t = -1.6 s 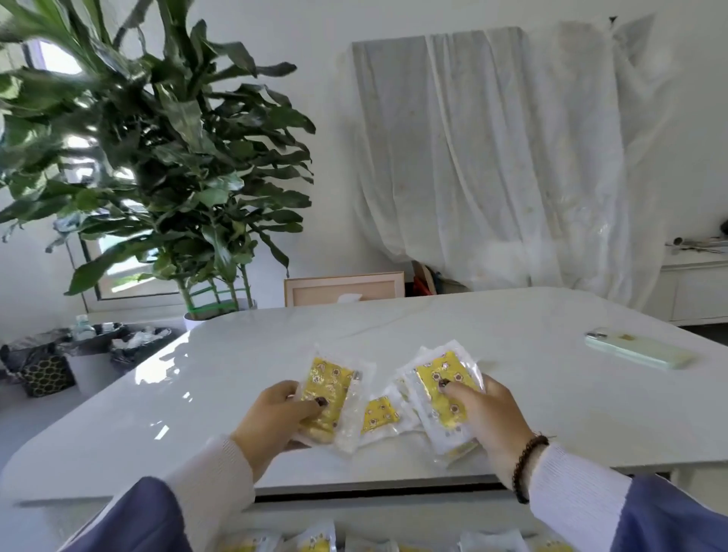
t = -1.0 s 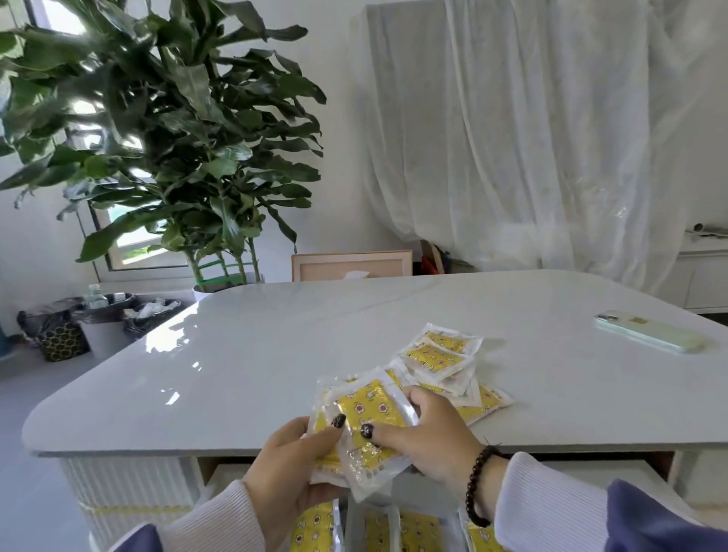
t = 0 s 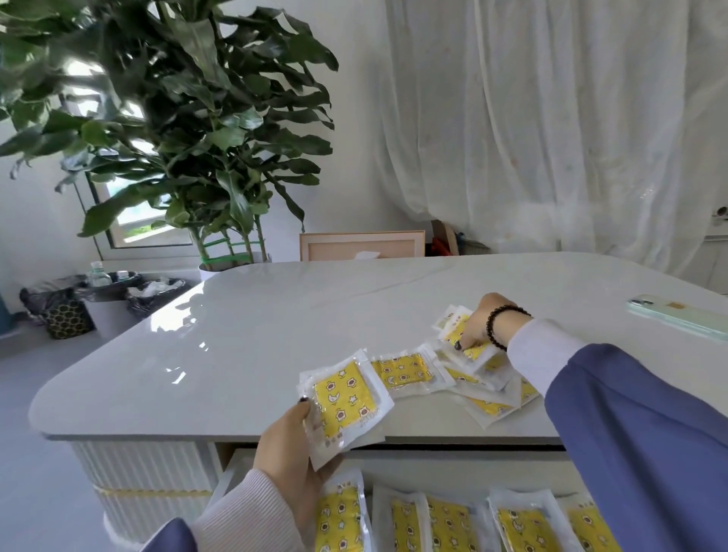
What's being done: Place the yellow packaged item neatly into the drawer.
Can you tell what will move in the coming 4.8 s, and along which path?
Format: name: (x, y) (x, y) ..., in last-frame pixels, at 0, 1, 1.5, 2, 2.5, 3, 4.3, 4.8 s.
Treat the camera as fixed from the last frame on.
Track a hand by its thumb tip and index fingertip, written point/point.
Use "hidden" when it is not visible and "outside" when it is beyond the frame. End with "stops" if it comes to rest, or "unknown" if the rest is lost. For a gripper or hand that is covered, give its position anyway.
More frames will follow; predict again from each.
yellow packet: (345, 401) (320, 424) (318, 435) (410, 523) outside (435, 510) (475, 535) (475, 535)
yellow packet: (468, 338) (393, 368) (393, 354) (584, 372) (627, 515) (600, 529) hidden (603, 544)
yellow packet: (403, 371) (403, 371) (378, 381) (543, 401) hidden hidden hidden hidden
left hand: (314, 400)/(331, 393) (318, 415)/(315, 404) (319, 427)/(316, 417) (420, 534)/(410, 493) (474, 544)/(472, 517) (438, 494)/(419, 487) (419, 497)/(427, 463) (455, 400)/(461, 373)
right hand: (455, 342)/(484, 320) (391, 379)/(387, 340) (402, 363)/(392, 333) (576, 384)/(559, 363) (623, 513)/(651, 509) (590, 520)/(583, 462) (502, 504)/(506, 473) (524, 381)/(519, 387)

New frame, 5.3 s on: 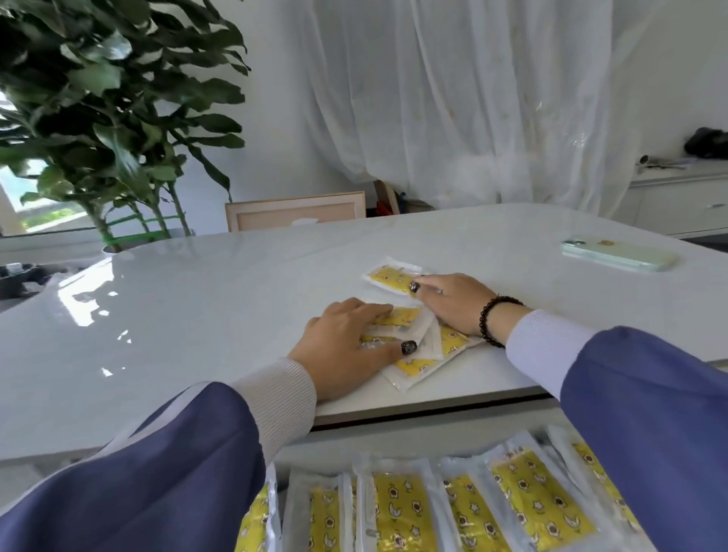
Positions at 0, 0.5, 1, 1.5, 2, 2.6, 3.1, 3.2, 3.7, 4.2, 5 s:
bunch of yellow packets: (392, 324) (369, 298) (391, 327) (309, 286) (304, 285) (330, 282) (313, 298) (308, 298) (293, 295) (262, 333) (310, 491)
yellow packet: (396, 278) (434, 288) (453, 296) (445, 342) (462, 360) (411, 303) (378, 299) (392, 294) (404, 280) (392, 341) (463, 536)
yellow packet: (430, 352) (430, 352) (430, 352) (430, 352) (430, 352) (405, 251) (371, 250) (397, 248) (412, 245) (385, 288) (419, 487)
left hand: (411, 338)/(395, 300) (362, 301)/(364, 297) (392, 337)/(382, 316) (317, 266)/(333, 287) (329, 285)/(329, 279) (357, 291)/(342, 279) (347, 310)/(304, 269) (349, 308)/(299, 262) (337, 300)/(288, 252) (300, 329)/(293, 291) (325, 520)/(292, 477)
right hand: (417, 287)/(412, 289) (431, 297)/(437, 279) (442, 305)/(466, 291) (455, 339)/(433, 333) (420, 368)/(408, 328) (388, 267)/(388, 264) (357, 268)/(370, 252) (376, 262)/(398, 245) (401, 259)/(416, 229) (392, 311)/(381, 294) (437, 501)/(428, 500)

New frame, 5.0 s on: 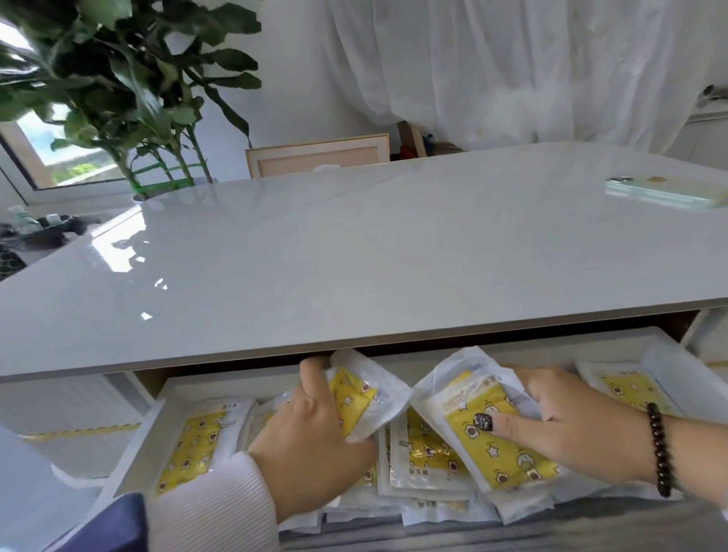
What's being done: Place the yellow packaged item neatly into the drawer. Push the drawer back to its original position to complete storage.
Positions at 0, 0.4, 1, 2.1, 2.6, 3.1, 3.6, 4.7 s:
bunch of yellow packets: (350, 401) (366, 402) (353, 442) (358, 442) (324, 459) (324, 459) (324, 459) hidden
yellow packet: (498, 435) (508, 431) (515, 434) (547, 426) (546, 459) (546, 459) (546, 459) hidden
white drawer: (421, 455) (421, 455) (421, 455) (421, 455) (421, 455) outside (429, 524) (408, 403)
left hand: (363, 427)/(332, 391) (393, 418)/(345, 357) (383, 433)/(334, 404) (371, 504)/(372, 410) (341, 501)/(341, 396) outside outside/(310, 390) (291, 340)/(269, 344)
right hand: (470, 412)/(461, 412) (478, 411)/(480, 414) (488, 411)/(506, 419) (516, 402)/(532, 400) (555, 401)/(563, 334) outside (517, 539)/(473, 395) (490, 391)/(520, 349)

